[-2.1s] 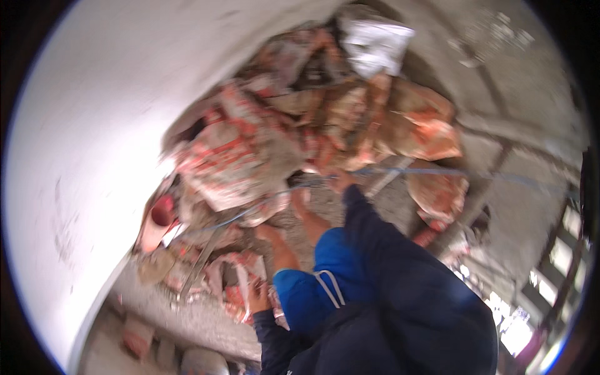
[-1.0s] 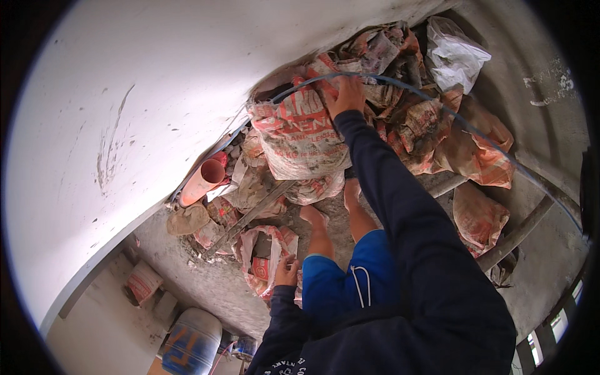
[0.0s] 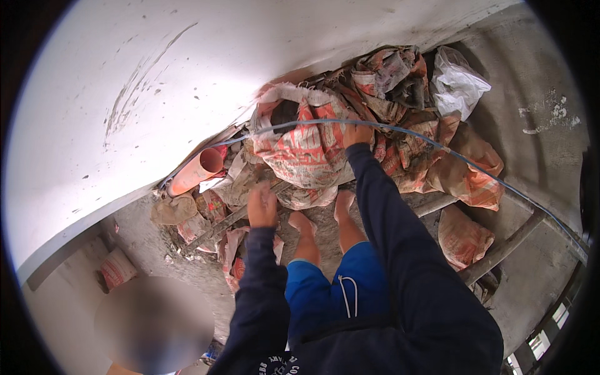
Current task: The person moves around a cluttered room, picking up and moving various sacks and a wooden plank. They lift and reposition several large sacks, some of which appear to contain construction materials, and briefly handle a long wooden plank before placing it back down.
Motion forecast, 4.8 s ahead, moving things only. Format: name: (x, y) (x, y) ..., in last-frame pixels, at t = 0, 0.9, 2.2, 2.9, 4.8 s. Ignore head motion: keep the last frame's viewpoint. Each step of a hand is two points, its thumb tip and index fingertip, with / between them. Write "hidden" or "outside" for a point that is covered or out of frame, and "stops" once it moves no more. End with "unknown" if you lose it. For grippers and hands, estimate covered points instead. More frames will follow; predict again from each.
red and white open cement sack: (304, 141) (306, 151) (305, 155) (337, 264) (351, 256)
left hand: (274, 197)/(268, 187) (265, 107)/(249, 101) (264, 166)/(263, 162) (317, 284)/(316, 274) (372, 325)/(378, 318)
right hand: (349, 118)/(351, 121) (336, 148)/(340, 148) (350, 170)/(354, 163) (386, 299)/(381, 300) outside

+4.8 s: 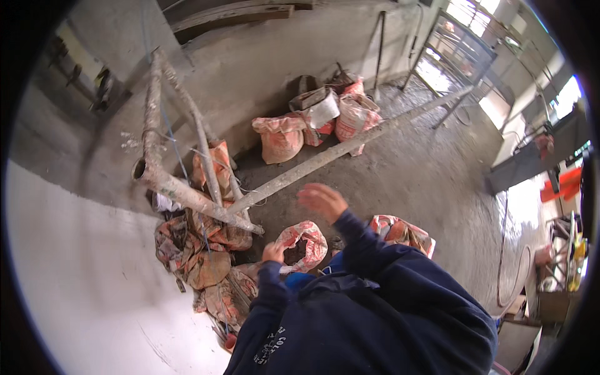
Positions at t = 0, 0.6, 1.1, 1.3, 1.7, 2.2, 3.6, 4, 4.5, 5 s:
red and white open cement sack: (300, 246) (300, 246) (300, 246) (300, 246) (300, 237) (310, 227) (324, 146) stops
left hand: (286, 248)/(284, 242) (267, 290)/(266, 292) (273, 279)/(275, 285) (276, 276)/(279, 279) (274, 273)/(278, 274) (296, 234)/(294, 238) (306, 234)/(307, 233) (278, 267)/(280, 267) (309, 287)/(308, 284) (286, 307)/(285, 306)
right hand: (319, 193)/(309, 193) (393, 287)/(395, 287) (334, 232)/(338, 219) (313, 237)/(318, 219) (310, 236)/(312, 232) (336, 204)/(333, 207) (383, 182)/(380, 184) (399, 221)/(401, 216) (342, 157)/(341, 161) (210, 219)/(203, 211)

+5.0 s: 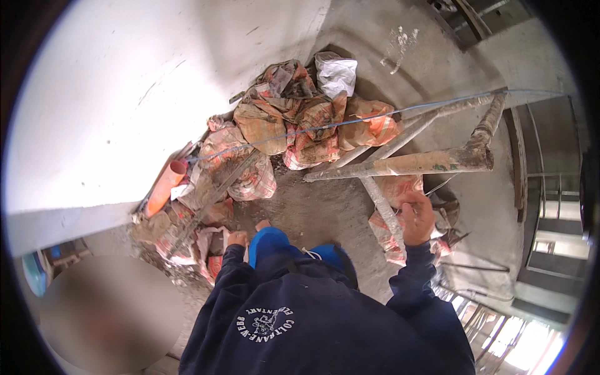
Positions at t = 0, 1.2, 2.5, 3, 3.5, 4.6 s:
brown empty sack with red stripes: (317, 117) (321, 125) (352, 90) (340, 76) (333, 81) (197, 155)
left hand: (245, 236)/(246, 235) (257, 259)/(257, 261) (247, 236)/(248, 236) (278, 171)/(274, 161) (329, 97)/(331, 89) (168, 141)/(162, 140)
right hand: (404, 206)/(409, 195) (321, 144)/(325, 149) (361, 80)/(363, 82) (361, 73)/(364, 76) (356, 73)/(359, 77) (235, 118)/(233, 115)

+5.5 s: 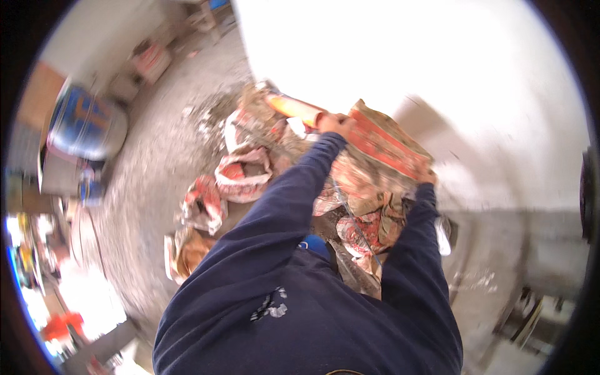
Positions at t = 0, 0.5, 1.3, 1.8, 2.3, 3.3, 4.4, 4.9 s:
brown empty sack with red stripes: (384, 150) (408, 153) (192, 174) (138, 248) (188, 263) stops
left hand: (357, 124)/(351, 123) (357, 159)/(352, 163) (136, 211)/(136, 211) (144, 276)/(144, 279) (213, 298)/(216, 299) (273, 185)/(274, 180) (512, 118)/(526, 120) unknown
right hand: (420, 164)/(423, 167) (451, 139)/(455, 137) (346, 205)/(346, 204) (302, 198)/(303, 192) (308, 221)/(311, 220) (344, 244)/(339, 239) (360, 259)/(360, 259) (375, 274)/(377, 277)

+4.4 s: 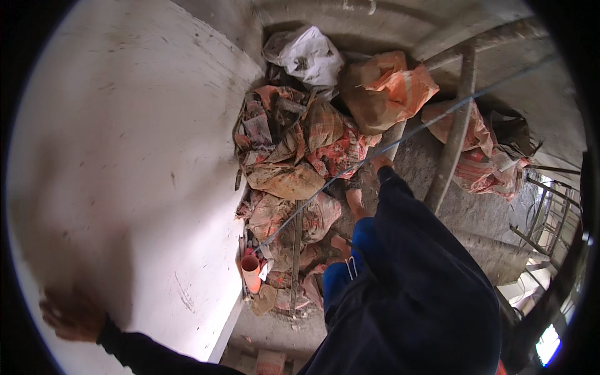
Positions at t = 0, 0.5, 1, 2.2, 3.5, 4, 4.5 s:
orange and tan empty sack: (386, 91) (395, 90) (384, 94) (312, 332) (385, 361) (406, 370) (443, 346)
right hand: (374, 162)/(373, 158) (385, 124)/(387, 117) (382, 127)/(386, 128) (293, 334)/(294, 329) (386, 368)/(387, 364) (397, 363)/(394, 364) (402, 349)/(399, 350)

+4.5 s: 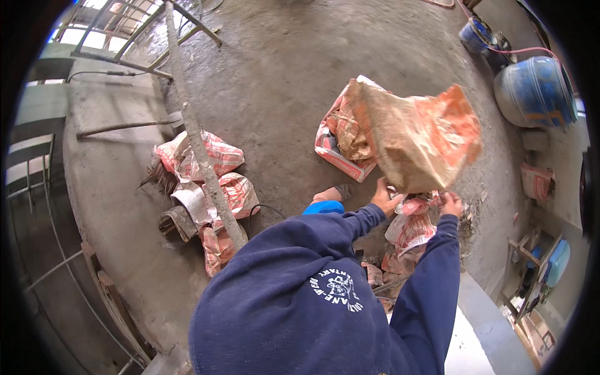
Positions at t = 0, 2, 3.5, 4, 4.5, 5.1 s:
dusty pale orange empty sack: (304, 348) (304, 348) (278, 300) (290, 331) (321, 357) (383, 346)
left hand: (402, 197)/(391, 180) (405, 292)/(406, 283) unknown
right hand: (445, 195)/(449, 195) (305, 268)/(301, 258) (294, 292)/(291, 282) (305, 321)/(304, 319) (344, 357)/(343, 355) (392, 348)/(390, 341)

